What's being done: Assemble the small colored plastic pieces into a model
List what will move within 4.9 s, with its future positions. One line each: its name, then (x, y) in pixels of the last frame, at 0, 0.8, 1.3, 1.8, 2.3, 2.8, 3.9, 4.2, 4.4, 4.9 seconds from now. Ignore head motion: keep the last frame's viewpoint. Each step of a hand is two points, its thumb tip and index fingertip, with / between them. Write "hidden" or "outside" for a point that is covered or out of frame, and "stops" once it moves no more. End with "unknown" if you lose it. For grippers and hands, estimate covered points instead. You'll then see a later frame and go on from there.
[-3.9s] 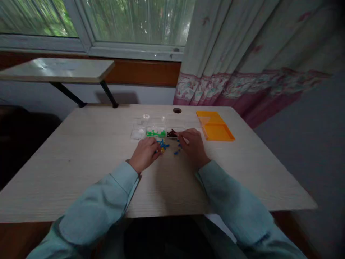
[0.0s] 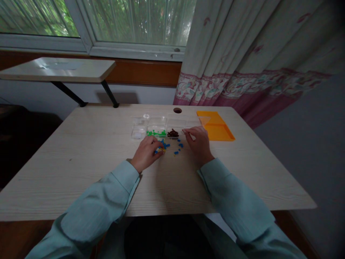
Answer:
tiny yellow plastic piece: hidden hidden (162, 143) (162, 143) (165, 143) (191, 131) hidden hidden hidden hidden
left hand: (164, 152)/(163, 147) (163, 149)/(163, 149) (161, 142)/(160, 146) (162, 142)/(161, 148) (162, 143)/(161, 148) (158, 140)/(158, 143) (164, 153)/(164, 148) (159, 157)/(159, 150) (157, 155)/(158, 151) (157, 153)/(157, 152)
right hand: (185, 132)/(183, 132) (183, 134)/(180, 133) (165, 148)/(162, 144) (164, 147)/(163, 147) (167, 145)/(165, 145) (194, 130)/(194, 132) (187, 131)/(185, 132) stops

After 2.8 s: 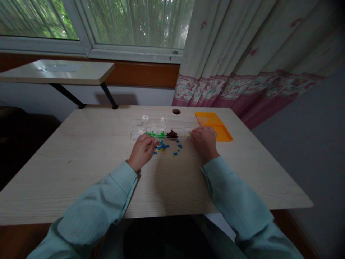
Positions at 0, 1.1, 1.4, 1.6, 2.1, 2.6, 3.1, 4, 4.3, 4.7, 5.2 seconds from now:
tiny yellow plastic piece: hidden hidden hidden hidden hidden (159, 149) (162, 143) (185, 132) (188, 132) (189, 131) hidden
left hand: (157, 141)/(158, 144) (163, 154)/(163, 149) (158, 158)/(158, 151) (156, 156)/(157, 152) (156, 154)/(156, 153) (160, 150)/(159, 150) (161, 143)/(159, 148) (152, 138)/(154, 142) (151, 138)/(153, 142) (150, 137)/(153, 141) (150, 143)/(150, 143)
right hand: (193, 131)/(192, 133) (186, 132)/(183, 133) (186, 132)/(184, 133) (186, 132)/(184, 133) (186, 132)/(183, 133) (182, 135)/(179, 135) (164, 148)/(160, 144) (187, 132)/(185, 133) (190, 132)/(189, 134) (192, 131)/(190, 131) (189, 131)/(188, 131)

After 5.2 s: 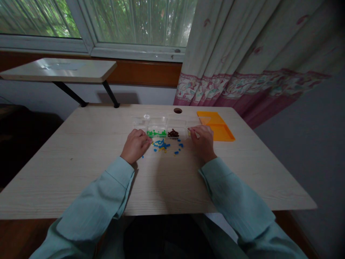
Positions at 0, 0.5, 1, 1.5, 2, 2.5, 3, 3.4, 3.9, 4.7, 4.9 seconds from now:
tiny yellow plastic piece: hidden hidden (153, 140) (161, 142) (162, 143) (165, 141) (190, 132) hidden hidden hidden hidden
left hand: (151, 141)/(151, 142) (153, 145)/(151, 143) (154, 141)/(152, 141) (162, 142)/(160, 146) (161, 141)/(158, 147) (156, 138)/(158, 142) (148, 135)/(149, 137) (149, 136)/(150, 138) (151, 143)/(153, 142) (148, 144)/(146, 144) (150, 143)/(147, 145)
right hand: (191, 130)/(189, 130) (190, 130)/(188, 131) (176, 138)/(174, 138) (163, 148)/(161, 144) (164, 147)/(161, 145) (168, 144)/(165, 143) (193, 131)/(192, 132) (194, 130)/(191, 130) (186, 131)/(183, 131) stops

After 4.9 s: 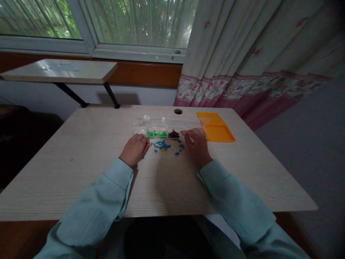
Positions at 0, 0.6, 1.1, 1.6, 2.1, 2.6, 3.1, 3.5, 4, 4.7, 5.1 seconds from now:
tiny yellow plastic piece: (149, 142) (160, 144) (162, 144) (162, 145) (191, 130) hidden hidden hidden hidden hidden hidden
left hand: (150, 144)/(147, 146) (159, 141)/(159, 147) (161, 143)/(160, 148) (161, 142)/(160, 149) (155, 140)/(156, 142) (149, 137)/(150, 139) (151, 144)/(153, 144) (152, 147)/(153, 145) (153, 147)/(153, 147) (156, 142)/(154, 145) (160, 141)/(159, 147)
right hand: (185, 134)/(181, 133) (164, 149)/(160, 144) (164, 148)/(161, 146) (164, 149)/(161, 148) (193, 129)/(192, 130) (196, 131)/(195, 133) (188, 132)/(187, 134) (186, 133)/(185, 135) (185, 134)/(184, 136) (177, 139)/(176, 139) (164, 149)/(160, 145)

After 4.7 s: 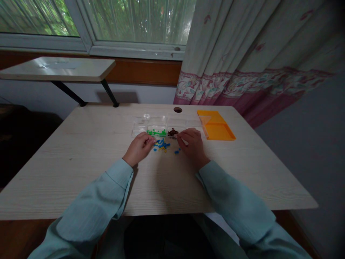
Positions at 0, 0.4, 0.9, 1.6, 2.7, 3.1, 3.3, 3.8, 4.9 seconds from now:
tiny yellow plastic piece: (155, 139) (160, 142) (161, 143) (194, 130) hidden hidden hidden hidden hidden
tiny yellow plastic piece: hidden hidden hidden hidden hidden hidden hidden (155, 139) (161, 144)
left hand: (155, 141)/(153, 144) (159, 140)/(158, 146) (161, 142)/(160, 148) (153, 136)/(152, 144) (155, 146)/(156, 142) (155, 145)/(155, 144) (155, 146)/(154, 145) (155, 141)/(153, 142) (161, 143)/(163, 138)
right hand: (177, 137)/(176, 137) (163, 148)/(159, 143) (164, 147)/(161, 147) (196, 129)/(195, 131) (191, 129)/(190, 130) (190, 130)/(188, 131) (189, 130)/(187, 132) (184, 133)/(182, 134) (164, 146)/(162, 145)

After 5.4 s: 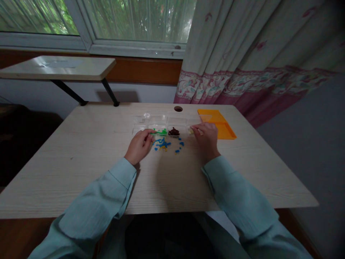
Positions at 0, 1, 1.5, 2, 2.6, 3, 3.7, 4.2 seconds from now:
left hand: (152, 137)/(155, 133) (151, 141)/(153, 139) (150, 141)/(153, 139) (151, 143)/(153, 140) (153, 142)/(153, 142) (151, 141)/(151, 141) (150, 144)/(148, 144) (161, 139)/(159, 144)
right hand: (192, 127)/(192, 128) (192, 127)/(191, 128) (190, 129)/(187, 130) (190, 129)/(187, 130) (189, 129)/(186, 130) (189, 130)/(186, 131) (189, 130)/(186, 131) (170, 141)/(167, 139)

